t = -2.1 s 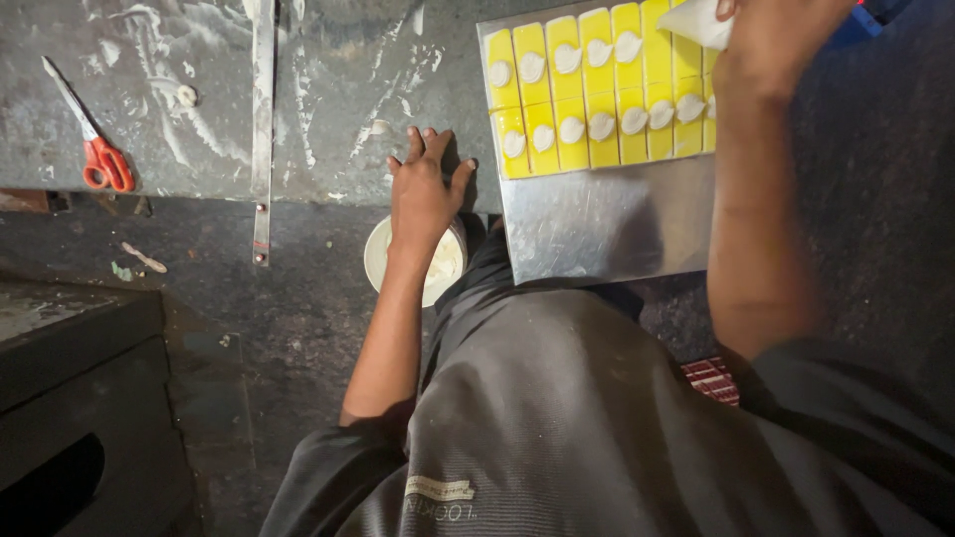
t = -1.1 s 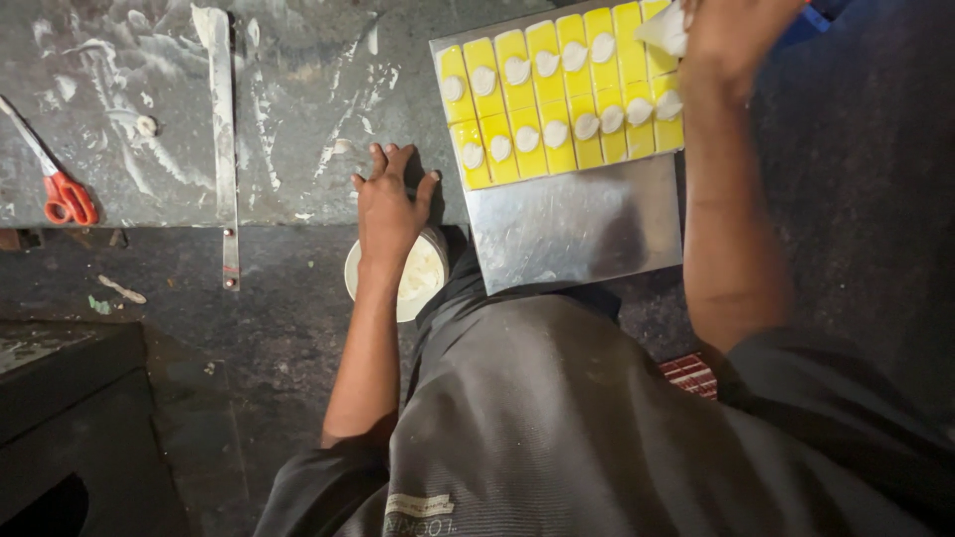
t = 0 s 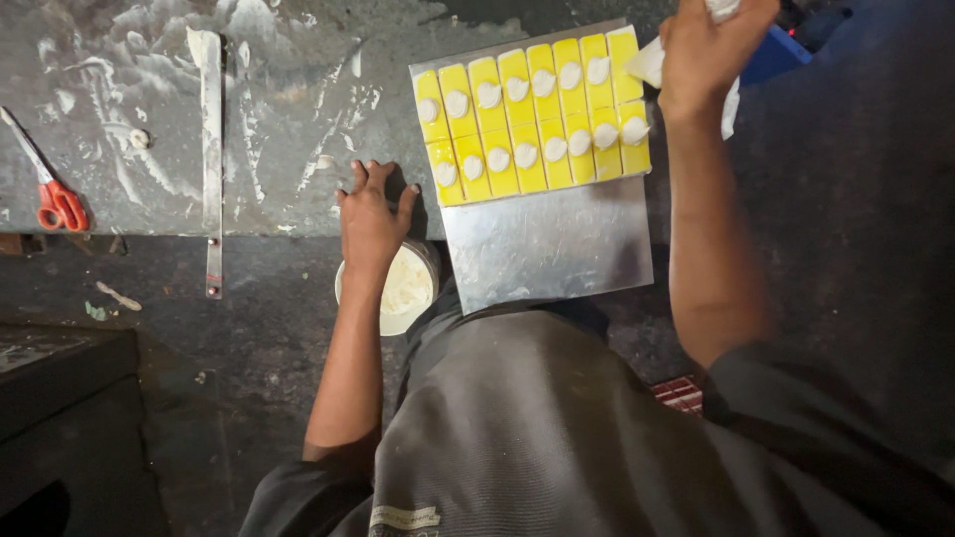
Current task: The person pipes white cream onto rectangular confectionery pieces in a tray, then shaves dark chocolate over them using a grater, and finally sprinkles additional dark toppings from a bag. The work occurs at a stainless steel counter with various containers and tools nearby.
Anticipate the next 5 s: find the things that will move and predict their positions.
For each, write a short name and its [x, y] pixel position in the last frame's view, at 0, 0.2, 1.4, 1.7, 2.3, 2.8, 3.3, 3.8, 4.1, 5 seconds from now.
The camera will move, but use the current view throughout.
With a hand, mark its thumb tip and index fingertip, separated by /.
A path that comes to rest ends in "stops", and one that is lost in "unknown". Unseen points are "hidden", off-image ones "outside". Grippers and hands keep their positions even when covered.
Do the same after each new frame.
white piping bag: [657, 60] [659, 52] [425, 431] outside outside outside outside outside outside outside
left hand: [415, 190]/[391, 165] [417, 191]/[393, 166] [335, 410]/[316, 387] outside outside outside outside outside outside outside
right hand: outside outside [378, 413]/[366, 409] outside/[191, 532] outside outside outside outside outside unknown

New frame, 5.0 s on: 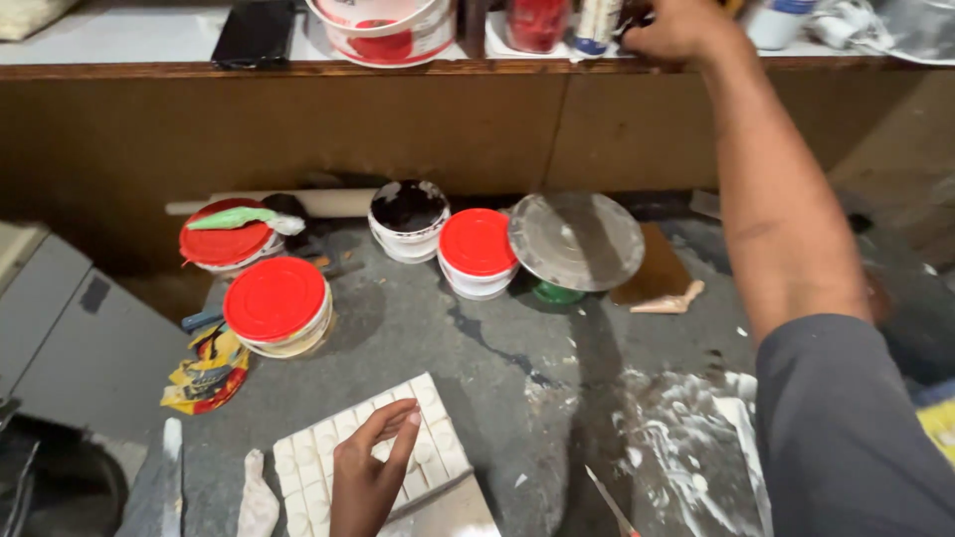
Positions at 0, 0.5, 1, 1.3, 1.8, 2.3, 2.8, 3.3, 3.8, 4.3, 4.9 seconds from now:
dark chocolate block: hidden hidden [393, 508] outside outside outside outside outside outside outside outside
long serrated knife with black handle: [173, 480] [173, 480] [173, 480] [173, 480] [173, 480] [173, 480] [173, 480] [230, 497] [342, 503] outside outside
left hand: [415, 419]/[410, 403] [435, 438]/[440, 405] [375, 491]/[406, 483] outside outside outside outside outside outside outside outside
right hand: [628, 46]/[628, 24] [570, 218]/[559, 199] outside outside outside outside outside outside outside outside outside

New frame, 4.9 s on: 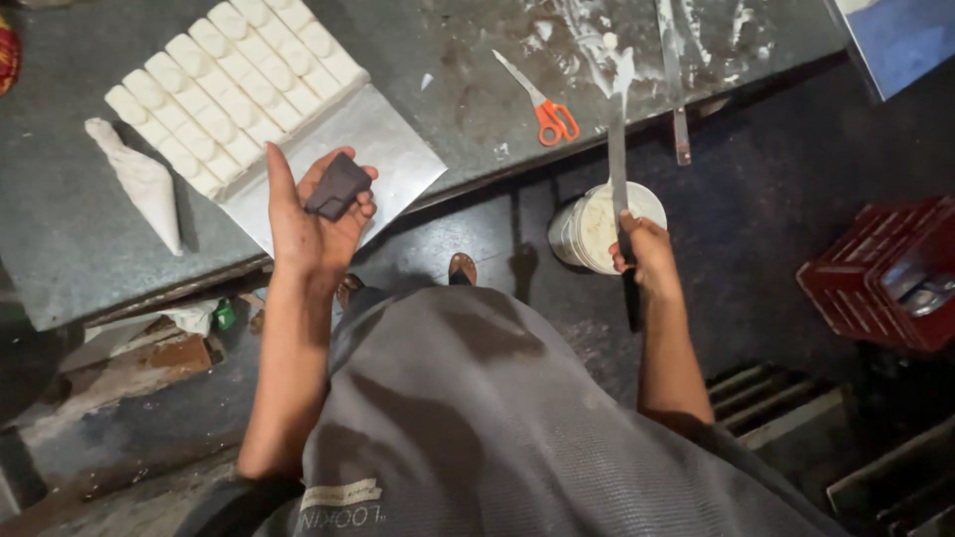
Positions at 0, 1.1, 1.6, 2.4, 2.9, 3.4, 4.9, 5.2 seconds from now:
dark chocolate block: [337, 186] [66, 147] [69, 119] [161, 29] outside outside [72, 118] [118, 115]
long serrated knife with black handle: [619, 172] [79, 146] [98, 108] [207, 30] [227, 29] [145, 14] [229, 31] [270, 34]
left hand: [260, 145]/[349, 152] outside/[80, 126] outside/[89, 99] outside/[179, 18] outside outside outside/[89, 95] [27, 82]/[125, 84]
right hand: [628, 211]/[623, 228] [191, 197]/[145, 159] [196, 170]/[155, 128] [264, 111]/[254, 75] [258, 89]/[251, 53] [184, 69]/[172, 32] [236, 102]/[231, 78] [272, 118]/[276, 92]

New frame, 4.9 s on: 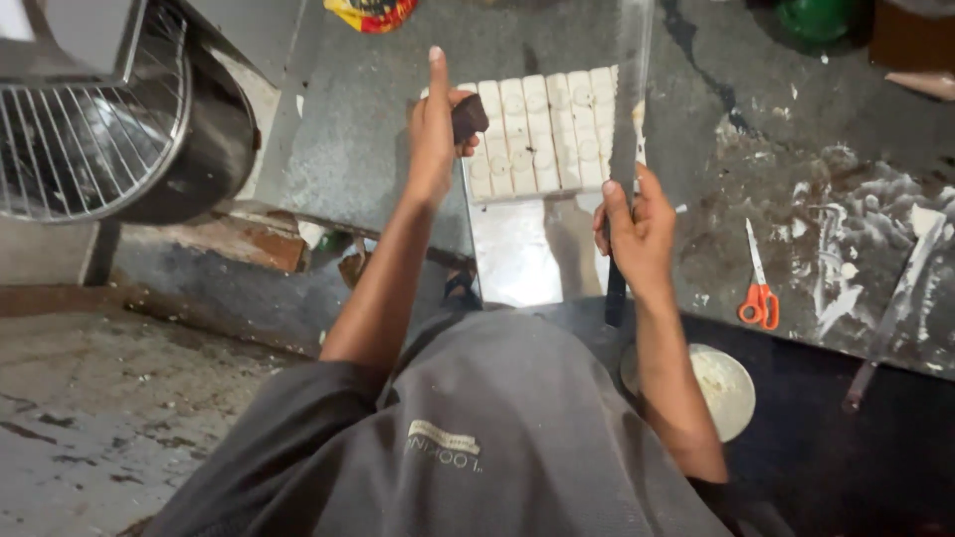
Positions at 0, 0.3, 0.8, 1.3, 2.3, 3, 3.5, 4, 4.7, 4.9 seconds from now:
dark chocolate block: [469, 118] [493, 130] [505, 155] [510, 165] [524, 230] [553, 196] [574, 172] [545, 189] [547, 209] [524, 205]
long serrated knife with black handle: [628, 134] [651, 152] [637, 150] [551, 149] [523, 156] [568, 138] [694, 164] [690, 145] [597, 161] [581, 162]
left hand: [434, 62]/[481, 103] [469, 83]/[508, 110] [476, 109]/[526, 134] [472, 113]/[533, 139] [578, 237]/[546, 155] [619, 224]/[581, 146] [595, 124]/[598, 68] [564, 148]/[554, 121] [549, 140]/[582, 147] [515, 134]/[561, 144]
right hand: [601, 188]/[603, 164] [609, 209]/[620, 189] [618, 226]/[629, 210] [591, 238]/[602, 215] [578, 246]/[596, 213] [600, 239]/[620, 214] [651, 216]/[639, 224] [659, 202]/[651, 221] [607, 227]/[597, 249] [592, 226]/[586, 247]

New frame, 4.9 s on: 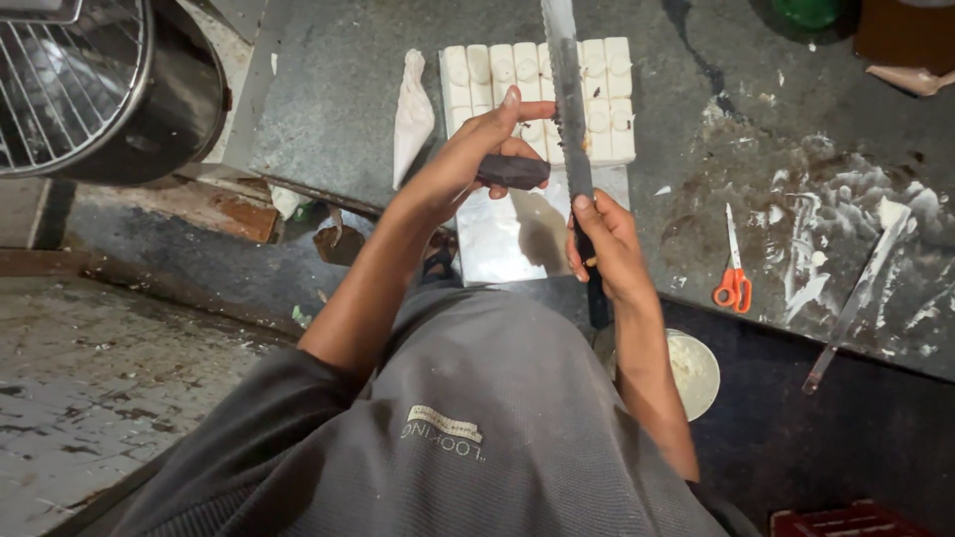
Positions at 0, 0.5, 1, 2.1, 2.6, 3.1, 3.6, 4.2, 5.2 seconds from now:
dark chocolate block: [513, 172] [483, 155] [439, 117] hidden hidden hidden hidden hidden hidden
long serrated knife with black handle: [573, 131] [542, 130] [447, 133] [489, 75] [494, 81] [558, 77] [598, 76] [652, 79] [633, 106]
left hand: [509, 93]/[554, 110] [491, 165]/[444, 60] [348, 85]/[389, 61] outside outside outside outside outside outside
right hand: [581, 198]/[574, 221] [558, 201]/[564, 219] [521, 229]/[509, 181] [509, 161]/[509, 118] [512, 165]/[516, 133] [559, 150]/[568, 119] [591, 145]/[600, 119] [635, 142]/[647, 118] [629, 193]/[643, 159]

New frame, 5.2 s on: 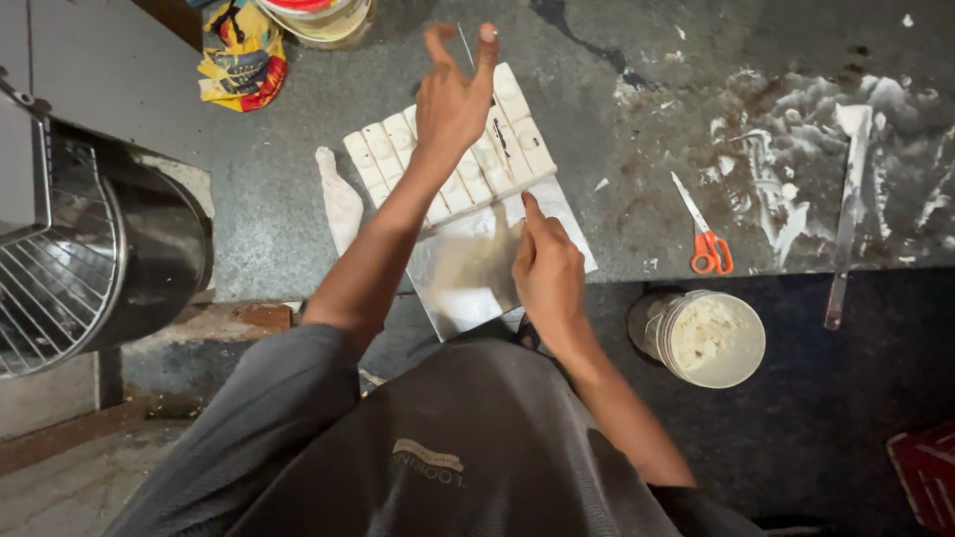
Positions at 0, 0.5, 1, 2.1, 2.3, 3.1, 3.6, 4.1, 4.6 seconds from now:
dark chocolate block: hidden hidden [482, 148] [407, 220] [395, 218] [370, 236] [360, 221] [352, 207] [344, 201]
long serrated knife with black handle: [503, 146] [548, 149] [514, 189] [454, 241] [434, 252] [422, 253] [460, 221] [402, 247] [383, 251]
left hand: [492, 34]/[449, 30] [532, 50]/[476, 41] [473, 91]/[435, 82] [369, 181]/[340, 170] [350, 185]/[323, 173] [331, 215]/[306, 196] [344, 179]/[338, 178] [358, 224]/[346, 186] [298, 197]/[288, 178]
right hand: [533, 224]/[532, 189] [563, 232]/[568, 204] [547, 265]/[548, 235] [508, 302]/[503, 273] [491, 308]/[477, 281] [483, 311]/[472, 284] [501, 283]/[498, 256] [477, 304]/[459, 278] [455, 308]/[438, 279]

